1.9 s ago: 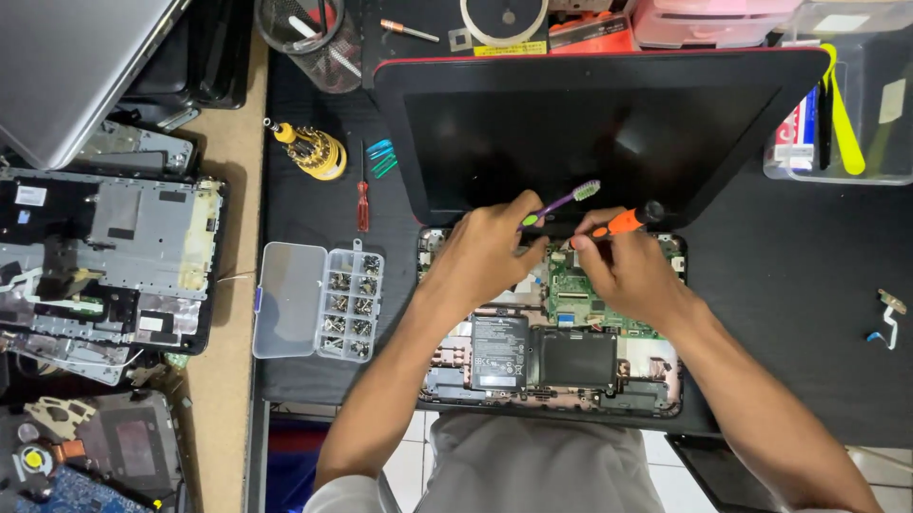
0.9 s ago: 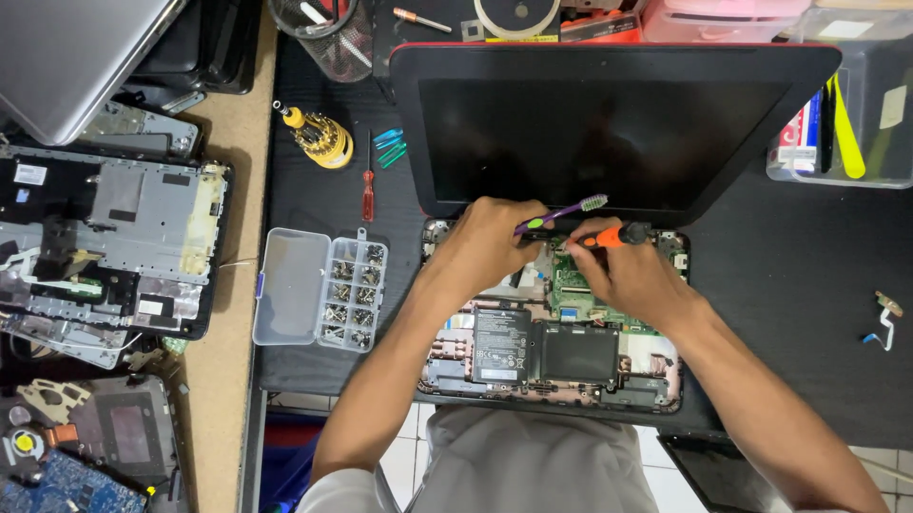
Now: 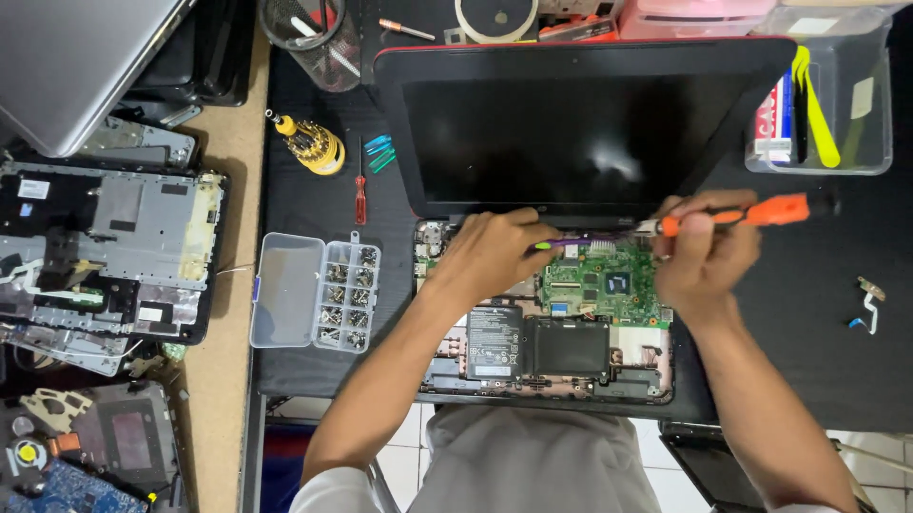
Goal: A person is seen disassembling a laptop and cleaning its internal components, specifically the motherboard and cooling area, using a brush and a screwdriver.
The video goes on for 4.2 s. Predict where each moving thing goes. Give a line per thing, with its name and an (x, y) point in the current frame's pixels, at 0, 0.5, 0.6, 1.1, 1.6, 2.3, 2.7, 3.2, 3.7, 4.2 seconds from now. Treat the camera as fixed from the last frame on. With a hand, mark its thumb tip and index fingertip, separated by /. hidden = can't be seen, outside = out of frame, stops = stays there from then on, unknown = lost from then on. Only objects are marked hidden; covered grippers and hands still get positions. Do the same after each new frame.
purple toothbrush: (556, 242) (555, 230) (554, 228) (553, 224) (556, 219) (703, 233) (642, 263) (589, 263) (619, 248) (608, 294)
orange and black screwdriver: (735, 217) (745, 267) (728, 274) (721, 269) (738, 276) stops
left hand: (555, 249)/(557, 230) (529, 234)/(547, 217) (526, 232)/(546, 216) (529, 231)/(540, 215) (558, 237)/(578, 227) (564, 258)/(567, 239) (550, 238)/(547, 247) (518, 238)/(544, 238) (521, 236)/(548, 235) (555, 242)/(552, 244)
right hand: (700, 213)/(685, 218) (722, 266)/(744, 308) (710, 273)/(737, 314) (705, 270)/(733, 308) (726, 250)/(734, 261) (754, 260)/(723, 228) (689, 278)/(657, 257) (640, 265)/(601, 258) (655, 259)/(623, 247) (646, 290)/(617, 287)

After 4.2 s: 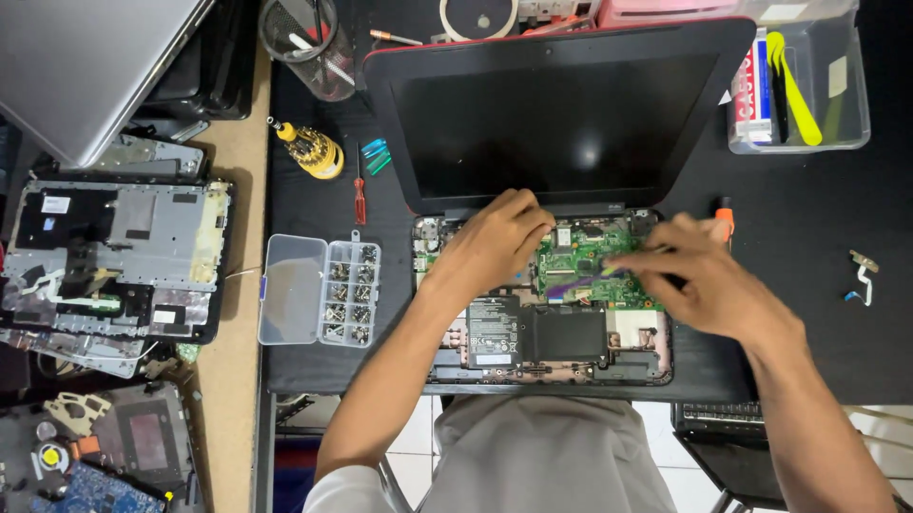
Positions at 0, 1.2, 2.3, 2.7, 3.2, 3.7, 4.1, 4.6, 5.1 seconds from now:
purple toothbrush: (599, 276) (665, 214) (679, 204) (676, 206) (677, 207) (682, 206) stops
left hand: (544, 227)/(542, 230) (571, 239)/(590, 218) (552, 246)/(583, 239) (547, 270)/(581, 231) (554, 262)/(583, 231) (552, 265)/(585, 232) (542, 258)/(590, 238) (550, 230)/(599, 220) (557, 232)/(589, 212)
right hand: (635, 270)/(607, 269) (720, 213)/(683, 207) (728, 210)/(693, 200) (721, 213)/(690, 201) (722, 213)/(692, 201) (726, 212)/(695, 202) (731, 210)/(701, 200) stops

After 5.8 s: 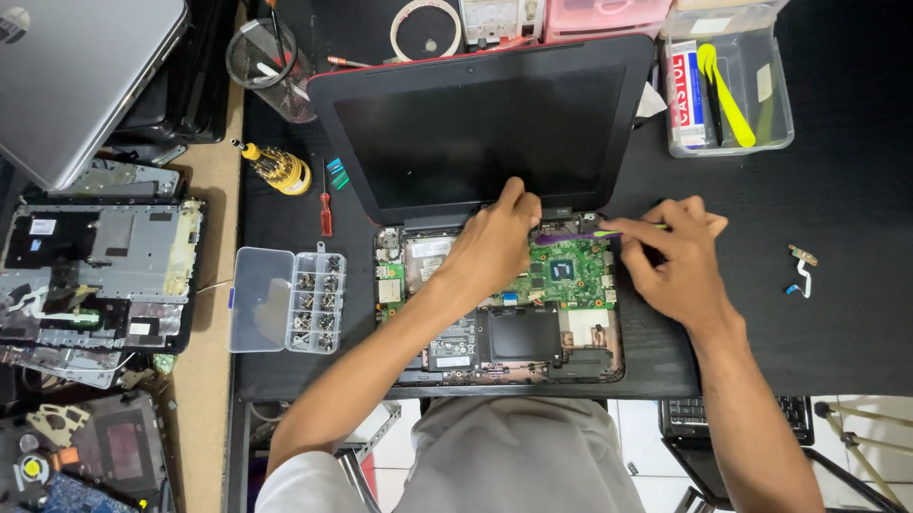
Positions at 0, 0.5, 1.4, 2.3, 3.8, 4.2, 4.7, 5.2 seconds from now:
purple toothbrush: (592, 235) (579, 231) (601, 247) (587, 250) (589, 234) (634, 209) (641, 194) (648, 191)
left hand: (523, 236)/(528, 224) (498, 236)/(521, 228) (549, 240)/(539, 228) (518, 223)/(520, 233) (502, 228)/(519, 232) (510, 223)/(524, 223) (500, 237)/(525, 240) (509, 230)/(526, 223)
right hand: (625, 234)/(603, 228) (615, 235)/(586, 226) (637, 236)/(612, 236) (623, 241)/(595, 242) (623, 221)/(601, 220) (675, 207)/(646, 197) (674, 204)/(653, 187) (683, 202)/(662, 185)

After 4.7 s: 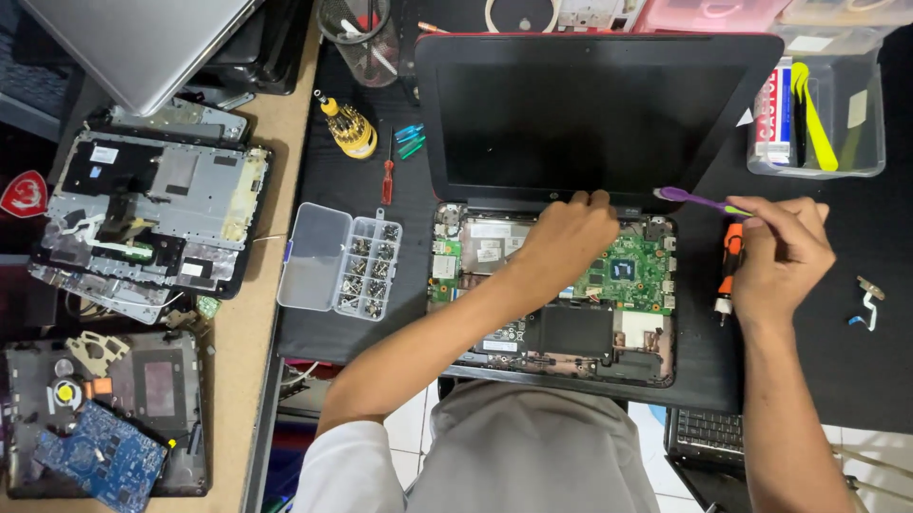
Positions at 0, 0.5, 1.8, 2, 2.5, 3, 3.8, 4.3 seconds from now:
purple toothbrush: (720, 205) (730, 203) (682, 221) (666, 230) (637, 228) (598, 183) (572, 201) (573, 201)
orange and black screwdriver: (730, 264) (730, 264) (730, 264) (730, 264) (730, 264) (731, 267) (636, 279) (623, 277)
left hand: (561, 230)/(587, 236) (571, 224)/(590, 220) (572, 220)/(565, 227) (573, 218)/(569, 228) (638, 263)/(638, 238) (608, 193)/(608, 193) (573, 218)/(569, 219) (574, 227)/(571, 225)
right hand: (755, 220)/(737, 199) (765, 218)/(747, 198) (622, 227)/(627, 219) (610, 231)/(614, 227) (615, 262)/(623, 268) (721, 268)/(737, 302) (609, 259)/(610, 252) (604, 260)/(606, 267)

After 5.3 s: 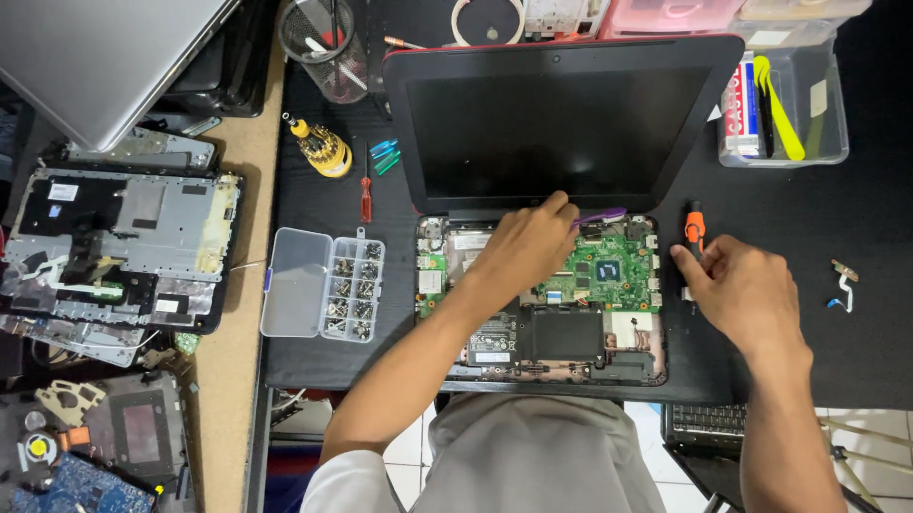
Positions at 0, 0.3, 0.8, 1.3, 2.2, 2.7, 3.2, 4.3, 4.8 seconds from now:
purple toothbrush: (573, 224) (576, 226) (600, 223) (682, 210) (678, 225) (594, 250) (600, 221) (494, 214) (477, 206)
left hand: (574, 229)/(567, 222) (536, 234)/(561, 225) (599, 225)/(636, 241) (535, 236)/(553, 249) (546, 243)/(556, 230) (545, 219)/(567, 225) (406, 128)/(393, 104) (387, 108)/(390, 153) (387, 111)/(391, 155)
right hand: (678, 253)/(706, 282) (685, 232)/(702, 255) (606, 253)/(607, 262) (685, 227)/(673, 213) (700, 243)/(691, 220) (619, 262)/(603, 247) (616, 233)/(609, 217) (508, 213)/(510, 208) (490, 203)/(492, 201)

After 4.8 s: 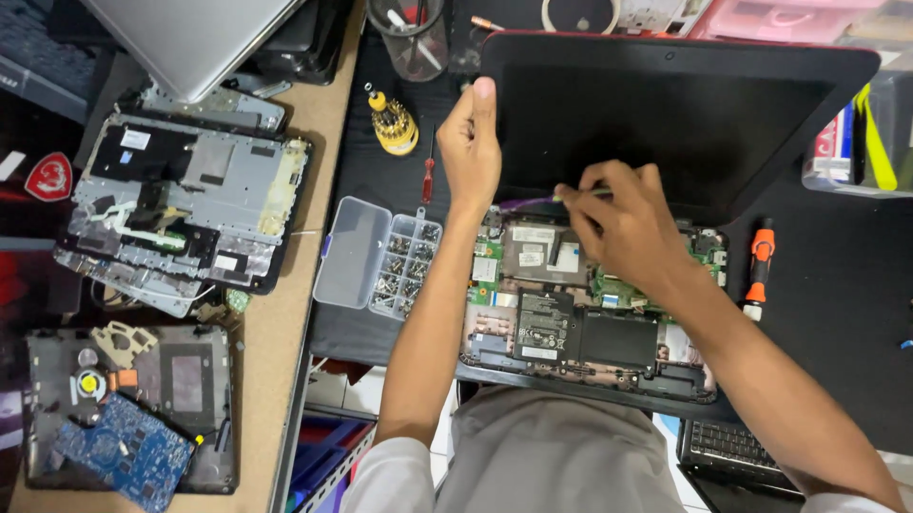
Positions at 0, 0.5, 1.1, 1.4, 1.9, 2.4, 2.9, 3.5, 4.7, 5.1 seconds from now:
purple toothbrush: (551, 200) (538, 201) (555, 218) (547, 213) (527, 224) (517, 243) (515, 237) (517, 244) (538, 209) (540, 206)
left hand: (484, 92)/(475, 137) (475, 83)/(461, 128) (494, 86)/(482, 129) (484, 90)/(470, 134) (487, 93)/(477, 137) (449, 132)/(482, 101) (437, 302)/(459, 263) (424, 306)/(445, 272) (428, 297)/(452, 271) (454, 291)/(462, 263)
right hand: (564, 198)/(567, 196) (556, 210)/(546, 195) (573, 229)/(565, 211) (561, 221)/(560, 207) (545, 225)/(540, 217) (532, 243)/(523, 240) (541, 239)/(538, 240) (539, 242)/(533, 248) (555, 212)/(549, 214) (557, 205)/(550, 203)

